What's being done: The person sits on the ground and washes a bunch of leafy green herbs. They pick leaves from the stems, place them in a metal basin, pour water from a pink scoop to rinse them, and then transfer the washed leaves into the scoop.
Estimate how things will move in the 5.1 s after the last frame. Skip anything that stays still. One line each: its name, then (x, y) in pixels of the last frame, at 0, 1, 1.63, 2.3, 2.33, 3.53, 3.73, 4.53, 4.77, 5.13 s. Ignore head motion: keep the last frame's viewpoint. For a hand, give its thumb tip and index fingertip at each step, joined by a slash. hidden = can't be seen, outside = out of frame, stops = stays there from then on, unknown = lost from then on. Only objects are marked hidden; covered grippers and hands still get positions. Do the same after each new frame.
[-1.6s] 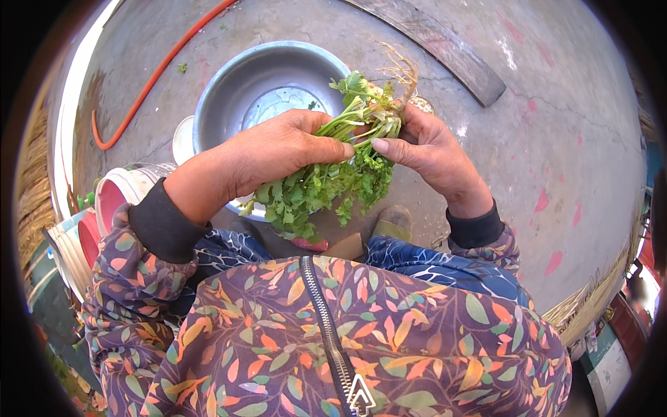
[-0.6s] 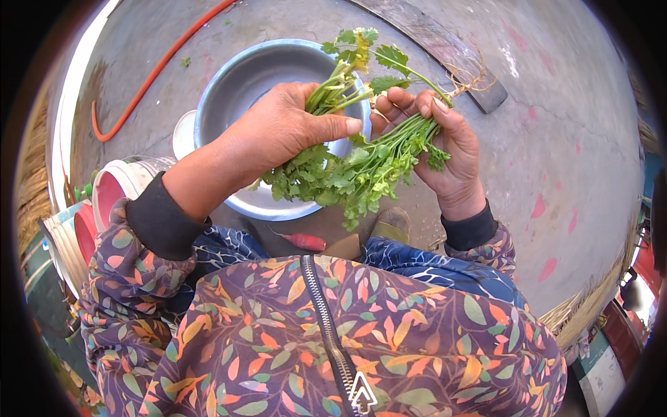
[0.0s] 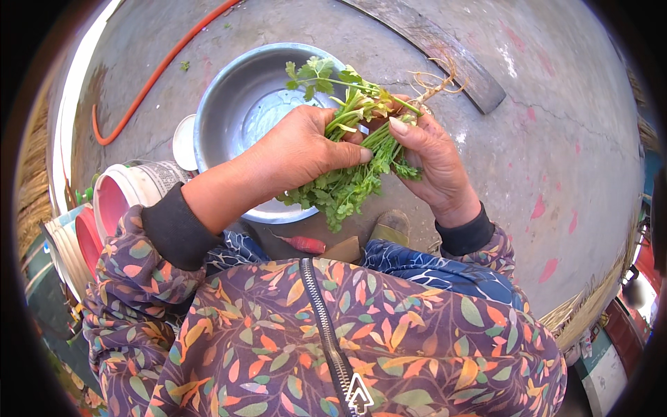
bunch of leafy green herbs: (325, 162) (306, 144) (312, 160) (306, 174) (307, 177) (309, 151) (318, 171) (300, 154) (296, 157) (299, 168)
left hand: (367, 157)/(364, 145) (344, 117)/(347, 122) (361, 151)/(357, 139) (355, 147)/(347, 153) (358, 147)/(348, 155) (348, 138)/(349, 137) (355, 159)/(357, 156) (344, 130)/(337, 138) (342, 133)/(330, 144) (344, 151)/(328, 162)
right hand: (397, 119)/(377, 100) (391, 131)/(381, 111) (391, 135)/(372, 108) (368, 148)/(364, 125) (367, 148)/(363, 126) (421, 122)/(401, 95) (414, 126)/(394, 97) (394, 123)/(387, 113) (386, 138)/(380, 123) (377, 152)/(372, 138)

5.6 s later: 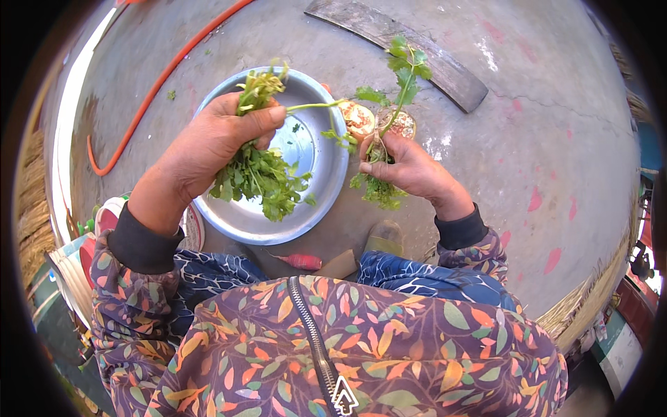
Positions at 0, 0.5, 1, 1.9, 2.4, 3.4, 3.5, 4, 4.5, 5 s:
bunch of leafy green herbs: (258, 162) (297, 143) (263, 109) (257, 113) (278, 135) (284, 144) (289, 146) (301, 161) (306, 162) (286, 153)
herb stalk with roots: (379, 162) (365, 159) (359, 154) (350, 144) (412, 132) (453, 98) (465, 94) (439, 98) stops
left hand: (287, 112)/(280, 127) (314, 143)/(313, 133) (313, 158)/(332, 138) (314, 159)/(310, 158) (297, 145)/(307, 134) (287, 95)/(293, 101) (285, 97)/(295, 107) (297, 111)/(311, 116) (269, 101)/(296, 104) (251, 107)/(274, 113)
right hand: (361, 168)/(361, 155) (346, 169)/(363, 162) (348, 181)/(355, 169) (359, 178)/(362, 162) (403, 112)/(401, 112) (486, 90)/(472, 85) (493, 99)/(480, 94) (430, 112)/(409, 104) (353, 146)/(326, 143) (381, 125)/(361, 121)

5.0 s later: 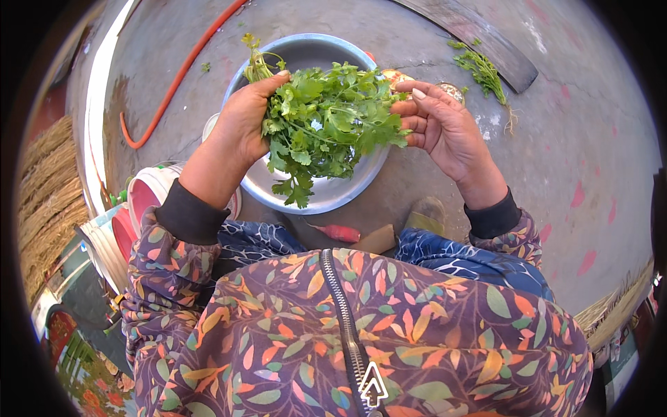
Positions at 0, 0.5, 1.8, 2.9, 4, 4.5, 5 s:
bunch of leafy green herbs: (323, 120) (310, 112) (241, 136) (287, 127) (297, 141) (250, 128) (258, 128)
left hand: (285, 73)/(310, 79) (273, 69)/(300, 73) (209, 27)/(218, 65) (250, 44)/(246, 82) (317, 76)/(318, 87) (244, 32)/(261, 50) (254, 40)/(273, 66)
right hand: (423, 93)/(403, 88) (359, 160)/(372, 115) (358, 123)/(339, 114) (353, 124)/(360, 111) (407, 90)/(389, 98) (500, 82)/(494, 64) (392, 91)/(389, 72)

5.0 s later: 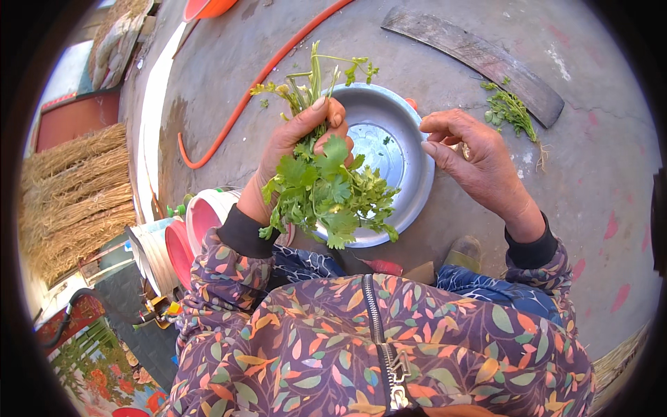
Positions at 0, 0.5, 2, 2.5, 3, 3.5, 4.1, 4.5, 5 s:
bunch of leafy green herbs: (323, 172) (356, 202) (381, 201) (390, 190) (391, 185) (397, 202) (411, 196) (416, 191) (455, 159)
left hand: (318, 97)/(334, 122) (386, 153)/(388, 174) (410, 179)/(401, 183) (409, 174)/(405, 178) (390, 140)/(409, 148) (401, 157)/(412, 161) (423, 177)/(426, 177) (404, 150)/(423, 170) (396, 133)/(407, 146)
right hand: (431, 143)/(428, 126) (412, 125)/(413, 106) (440, 128)/(437, 125) (534, 116)/(536, 103) (432, 136)/(421, 136) (402, 141)/(383, 148) (428, 129)/(408, 134) (431, 126)/(408, 136) (483, 116)/(463, 113)

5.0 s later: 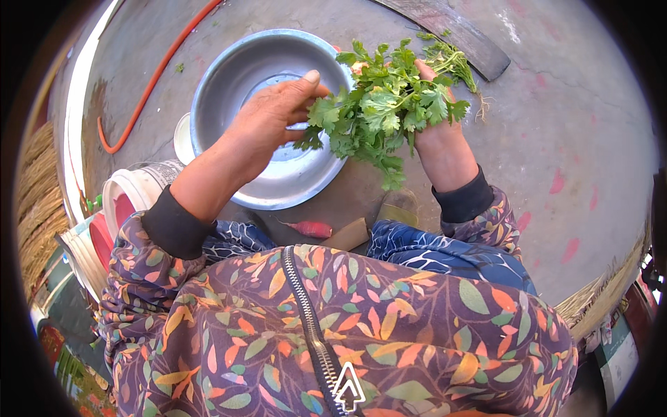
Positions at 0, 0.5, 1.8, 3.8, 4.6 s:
bunch of leafy green herbs: (388, 106) (404, 100) (447, 84) (440, 103) (427, 105)
left hand: (317, 74)/(330, 91) (354, 93)/(359, 114) (365, 166)/(358, 162) (343, 215)/(321, 208) (230, 97)/(221, 76)
right hand: (422, 61)/(398, 57) (429, 54)/(392, 55) (487, 58)/(468, 45) (472, 53)/(455, 52) (459, 49)/(437, 53)

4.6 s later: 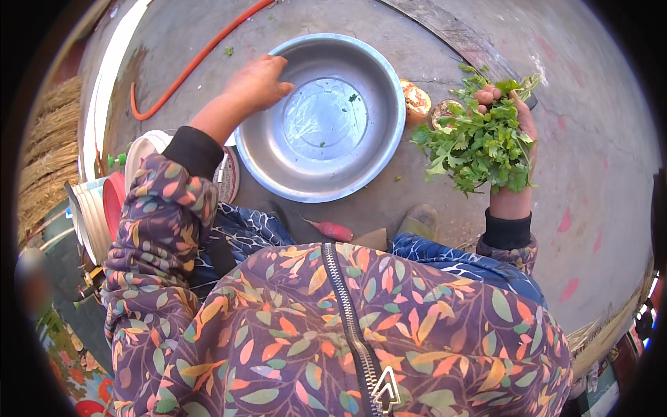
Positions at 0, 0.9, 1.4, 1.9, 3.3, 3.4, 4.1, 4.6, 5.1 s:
bunch of leafy green herbs: (482, 138) (487, 146) (478, 143) (470, 150) (455, 151) (454, 152) (447, 139) (393, 59) (237, 105)
pink plastic scoop: (154, 173) (154, 173) (155, 181) (154, 173) (186, 36) (129, 61) (147, 183) hidden hidden
left hand: (292, 86)/(286, 64) (155, 179)/(154, 191) (154, 195)/(146, 207) (153, 191)/(137, 199) (148, 100)/(138, 101) (114, 124)/(111, 130) (123, 146)/(130, 139) (464, 27)/outside (206, 42)/(229, 32)
right hand: (517, 94)/(499, 94) (496, 100)/(485, 95) (482, 99)/(471, 97) (472, 100)/(457, 100) (461, 105)/(446, 104) (461, 107)/(446, 106) (447, 84)/(429, 85) outside (392, 63)/(391, 44)

